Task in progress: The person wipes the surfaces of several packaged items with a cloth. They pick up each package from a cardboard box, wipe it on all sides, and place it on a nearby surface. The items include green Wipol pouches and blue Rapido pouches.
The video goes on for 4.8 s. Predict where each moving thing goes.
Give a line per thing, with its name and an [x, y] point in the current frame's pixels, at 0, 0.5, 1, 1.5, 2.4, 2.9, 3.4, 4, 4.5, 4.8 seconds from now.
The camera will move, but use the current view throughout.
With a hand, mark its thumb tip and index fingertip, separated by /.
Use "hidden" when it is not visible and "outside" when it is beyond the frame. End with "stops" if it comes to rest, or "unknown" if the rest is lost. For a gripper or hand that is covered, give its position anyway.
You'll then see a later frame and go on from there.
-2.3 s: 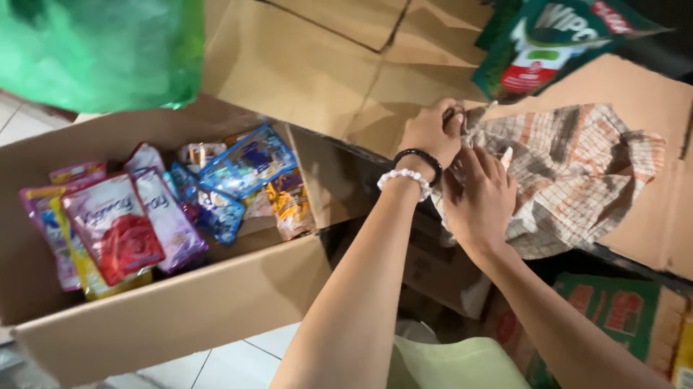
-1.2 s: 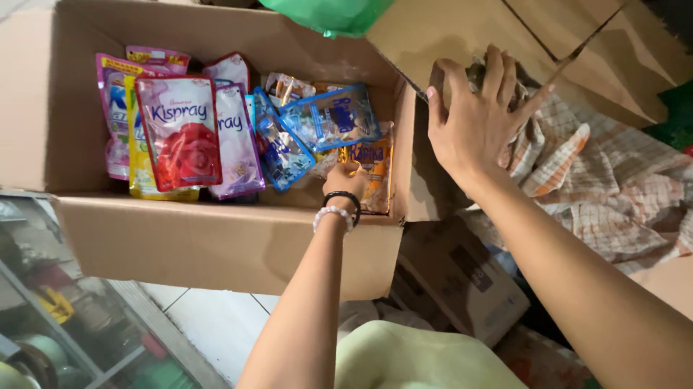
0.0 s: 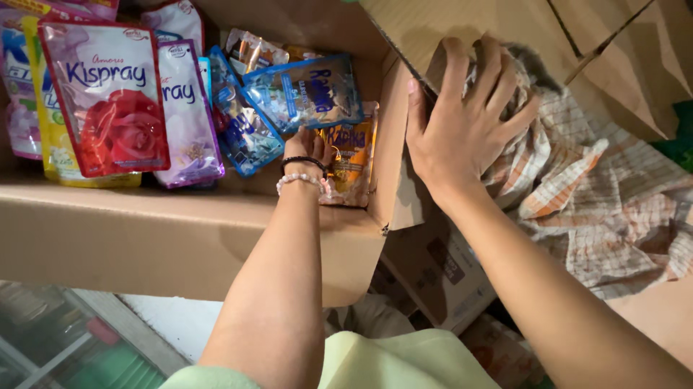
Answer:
blue Rapika pouch: [303, 95] [306, 95] [320, 116] [293, 123] [233, 254] [444, 358] [642, 388] [648, 201] [609, 198] [590, 191]
checkered cloth: [574, 178] [583, 181] [578, 193] [578, 193] [578, 193] [578, 193] [644, 257] [664, 239] [617, 240] [618, 237]
left hand: [299, 127]/[310, 127] [296, 118]/[298, 115] [300, 123]/[305, 132] [305, 121]/[309, 128] [323, 223]/[320, 194] [371, 186]/[394, 175] [445, 186]/[449, 144] [567, 166]/[561, 128] [564, 169]/[558, 159] [545, 163]/[545, 156]
right hand: [415, 83]/[456, 41] [410, 83]/[453, 43] [381, 84]/[409, 47] [358, 120]/[380, 118] [400, 103]/[355, 106] [486, 129]/[449, 112] [534, 205]/[582, 151] outside [628, 131]/[650, 94] [618, 117]/[626, 87]

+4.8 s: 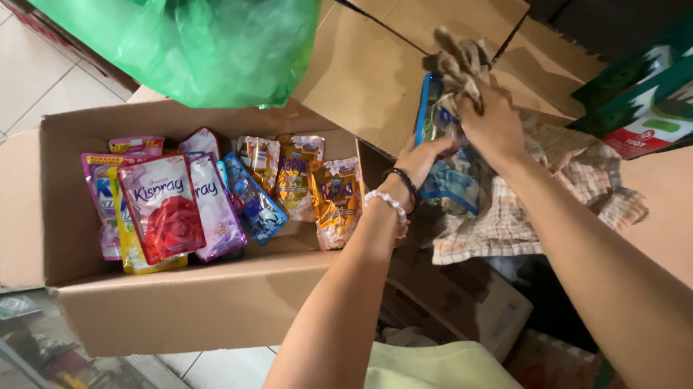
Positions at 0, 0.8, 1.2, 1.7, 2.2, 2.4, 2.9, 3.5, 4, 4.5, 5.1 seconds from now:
blue Rapika pouch: [447, 143] [448, 129] [453, 133] [433, 146] [437, 151] [436, 161] [450, 129] [442, 145] [439, 147] [439, 170] [446, 128]
checkered cloth: [531, 178] [519, 196] [520, 208] [518, 195] [518, 179] [517, 184] [508, 207] [514, 195] [524, 191] [525, 187] [509, 205]
left hand: [451, 144]/[453, 140] [395, 125]/[411, 129] [413, 110]/[426, 111] [415, 103]/[435, 130] [408, 123]/[427, 124] [401, 122]/[421, 127] [403, 109]/[437, 116] [426, 108]/[431, 123] [430, 103]/[436, 113] [407, 106]/[424, 115] [392, 99]/[417, 127]
right hand: [462, 99]/[464, 81] [430, 187]/[435, 164] [464, 209]/[460, 204] [462, 148]/[472, 120] [445, 111]/[449, 88] [433, 136]/[440, 104] [419, 206]/[435, 183] [490, 176]/[506, 158] [474, 103]/[479, 90] [433, 117]/[437, 74] [415, 185]/[417, 152]

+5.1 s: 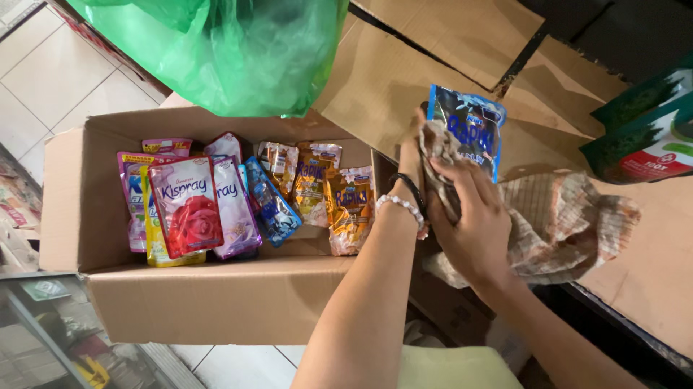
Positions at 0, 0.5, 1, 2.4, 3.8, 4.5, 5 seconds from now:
blue Rapika pouch: [466, 138] [472, 154] [471, 141] [461, 144] [470, 148] [470, 148] [468, 136]
checkered cloth: [531, 216] [549, 223] [553, 225] [534, 205] [482, 213] [488, 209] [481, 203]
left hand: [412, 110]/[437, 137] [448, 120]/[460, 138] [469, 105]/[464, 117] [498, 211]/[499, 187] [452, 245]/[453, 238] [415, 151]/[398, 154] [372, 123]/[402, 144]
right hand: [435, 194]/[439, 162] [483, 233]/[482, 209] [536, 221]/[537, 193] [507, 141]/[508, 120] [441, 169]/[447, 141] [450, 167]/[457, 138] [418, 124]/[432, 103]

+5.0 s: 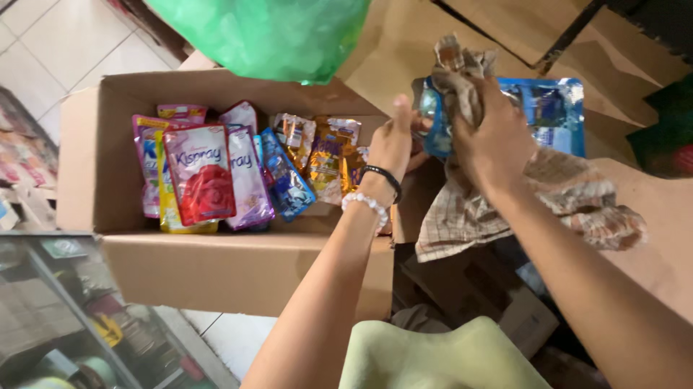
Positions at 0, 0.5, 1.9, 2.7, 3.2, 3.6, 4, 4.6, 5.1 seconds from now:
blue Rapika pouch: [514, 113] [514, 106] [511, 92] [479, 116] [481, 103] [483, 96] [486, 105] [490, 116] [487, 108]
checkered cloth: [514, 189] [520, 181] [520, 170] [561, 205] [582, 223] [574, 226] [576, 224] [585, 218] [581, 202]
left hand: [401, 96]/[429, 122] [426, 70]/[403, 96] [401, 86]/[395, 88] [413, 88]/[403, 97] [407, 76]/[403, 97] [427, 45]/[415, 56] [552, 16]/[565, 7] [525, 210]/[539, 188] [516, 239]/[511, 219]
right hand: [453, 99]/[470, 77] [417, 151]/[426, 137] [436, 92]/[443, 72] [553, 150]/[564, 142] [564, 196]/[567, 177] [562, 196]/[567, 179] [560, 194]/[562, 182] [608, 195]/[600, 192] [511, 149]/[518, 120]

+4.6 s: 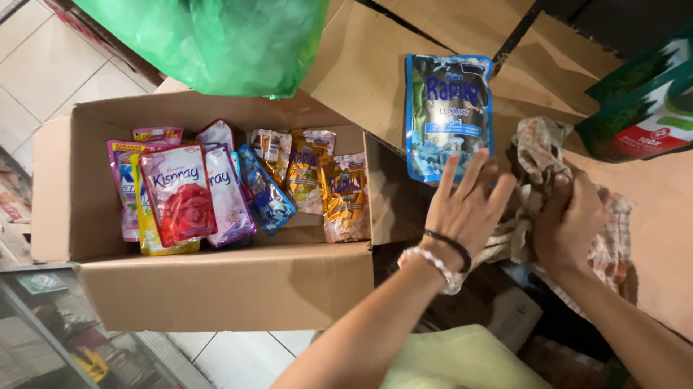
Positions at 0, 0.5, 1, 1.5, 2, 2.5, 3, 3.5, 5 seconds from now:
blue Rapika pouch: [449, 117] [448, 110] [448, 112] [427, 96] [424, 92] [428, 124] [434, 138] [436, 135] [427, 125]
checkered cloth: [547, 205] [537, 190] [530, 189] [523, 173] [518, 174] [520, 170] [507, 158] [508, 160] [494, 180]
left hand: [490, 202]/[501, 180] [486, 231]/[482, 213] [487, 244]/[489, 187] [480, 237]/[489, 203] [416, 139]/[421, 129] [394, 62]/[388, 80] [393, 63]/[386, 81] [387, 76]/[382, 89] [404, 73]/[391, 84]
right hand: [564, 181]/[558, 179] [468, 145]/[473, 118] [467, 74]/[468, 55] [411, 138]/[404, 124] [430, 147]/[445, 81] [421, 123]/[466, 80] [411, 104]/[413, 80] [400, 124]/[401, 112] [440, 110]/[454, 77]

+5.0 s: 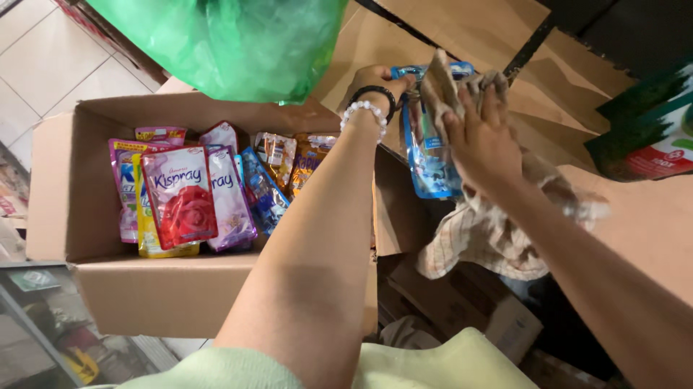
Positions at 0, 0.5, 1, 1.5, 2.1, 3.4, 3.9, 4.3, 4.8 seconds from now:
blue Rapika pouch: [433, 132] [439, 144] [438, 123] [439, 113] [439, 113] [509, 70] [568, 50] [603, 26] [638, 18]
checkered cloth: [498, 189] [508, 177] [533, 199] [539, 191] [547, 195] [535, 224] [546, 227] [560, 220] [559, 215]
left hand: [413, 79]/[399, 90] [403, 83]/[399, 76] [405, 73]/[394, 73] [485, 100]/[475, 85] [500, 133]/[498, 123] [475, 31]/[478, 31] [524, 1]/outside outside outside
right hand: [448, 117]/[462, 85] [430, 90]/[432, 65] [499, 161]/[507, 131] [541, 153]/[544, 149] [524, 158]/[546, 136] [547, 77]/[525, 95] [516, 134]/[556, 113] [530, 137]/[554, 124] [523, 134]/[542, 119]

